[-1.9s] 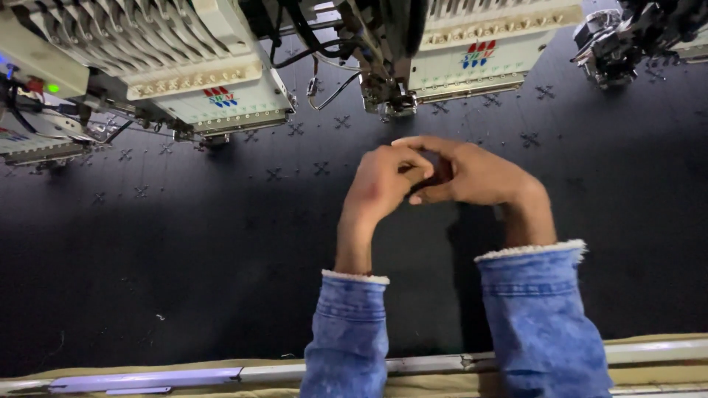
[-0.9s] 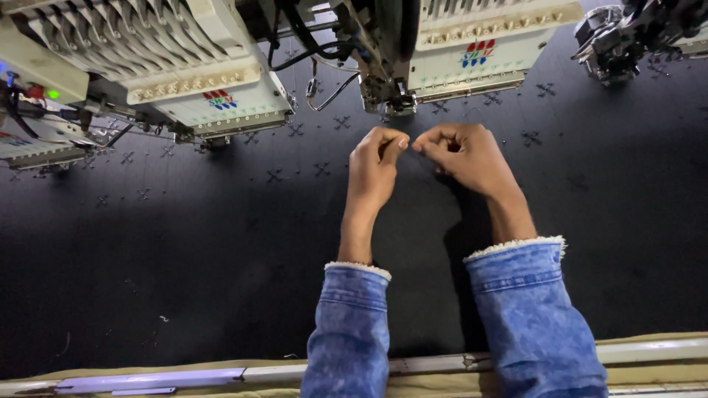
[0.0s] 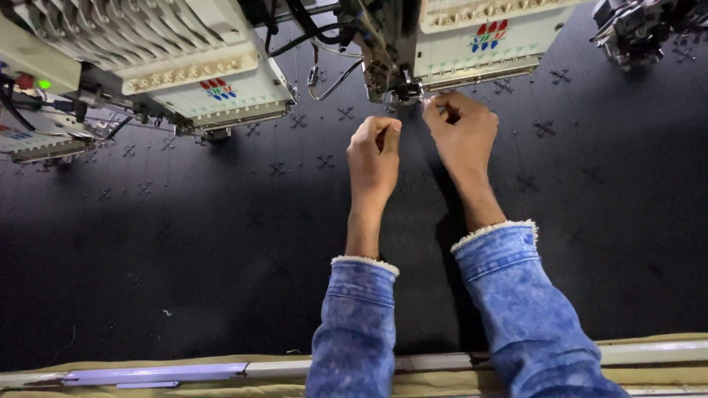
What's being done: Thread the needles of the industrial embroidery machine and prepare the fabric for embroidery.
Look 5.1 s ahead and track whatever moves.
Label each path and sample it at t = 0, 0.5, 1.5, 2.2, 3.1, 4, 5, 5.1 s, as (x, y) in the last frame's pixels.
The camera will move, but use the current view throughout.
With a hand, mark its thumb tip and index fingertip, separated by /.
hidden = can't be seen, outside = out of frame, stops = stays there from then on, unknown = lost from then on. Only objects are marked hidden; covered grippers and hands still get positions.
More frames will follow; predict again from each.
thin black embroidery thread: (413, 111) (414, 111) (416, 113) (412, 119) (421, 134) (413, 128) (424, 130) (424, 117)
left hand: (396, 124)/(395, 126) (397, 124)/(397, 126) (397, 124)/(398, 128) (407, 119)/(410, 118) (411, 132)/(416, 125) (391, 120)/(392, 121) (414, 144)/(420, 145) (389, 123)/(392, 124)
right hand: (433, 105)/(432, 105) (436, 107)/(433, 104) (436, 109)/(436, 104) (421, 146)/(419, 146) (428, 134)/(420, 137) (434, 133)/(429, 130) (433, 117)/(429, 122) (442, 120)/(436, 123)

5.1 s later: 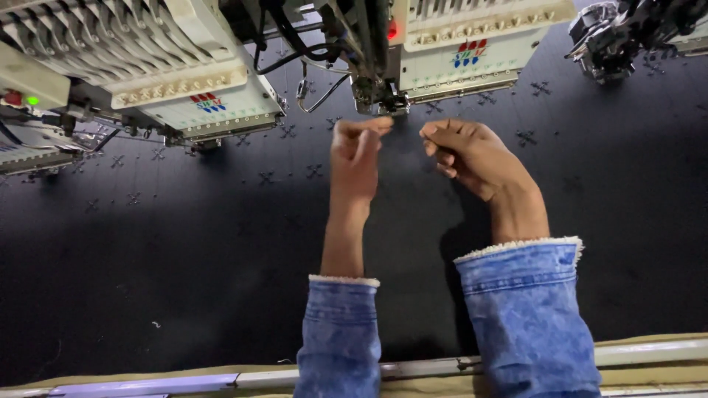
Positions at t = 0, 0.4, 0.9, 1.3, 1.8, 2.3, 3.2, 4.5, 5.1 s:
thin black embroidery thread: (409, 128) (423, 141) (417, 145) (422, 152) (411, 145) (405, 147) (406, 142) (409, 121) (408, 120)
left hand: (376, 134)/(378, 134) (415, 164)/(426, 167) (405, 143)/(422, 137) (417, 149)/(423, 147) (401, 145)/(404, 148) (396, 140)/(404, 153) (400, 137)/(401, 137) stops
right hand: (427, 131)/(421, 134) (428, 131)/(423, 127) (429, 186)/(421, 190) (434, 181)/(428, 137) (420, 151)/(416, 154) (421, 149)/(414, 145) (420, 148)/(414, 140) (419, 119)/(423, 118) (418, 115)/(418, 120)

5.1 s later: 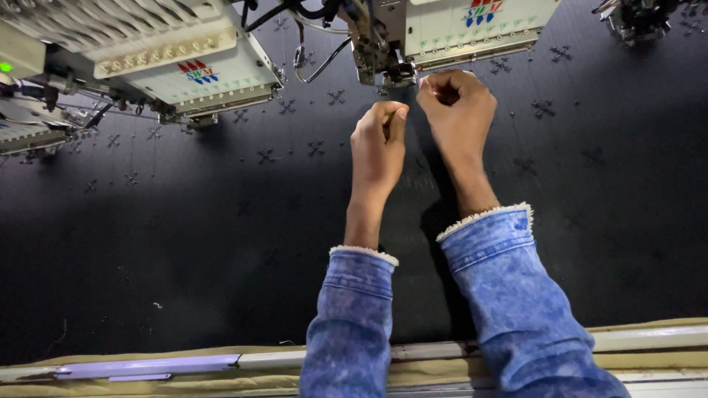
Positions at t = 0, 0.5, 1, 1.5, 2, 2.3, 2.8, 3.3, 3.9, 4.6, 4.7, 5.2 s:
left hand: (401, 113)/(406, 112) (402, 113)/(406, 111) (403, 114)/(408, 112) (404, 114)/(407, 114) (404, 114)/(408, 114) (401, 109)/(405, 100) (407, 91)/(410, 69) stops

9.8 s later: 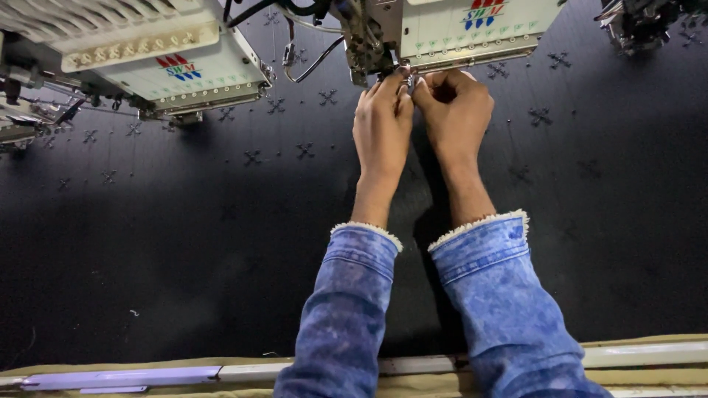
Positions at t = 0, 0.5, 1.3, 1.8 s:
thin black embroidery thread: (416, 78) (416, 79) (430, 93) (415, 101)
left hand: (401, 94)/(406, 71) (402, 97)/(405, 73) (396, 130)/(419, 139) (392, 101)/(393, 100)
right hand: (421, 85)/(421, 90) (420, 84)/(421, 90) (431, 109)/(432, 119) (428, 98)/(428, 100)

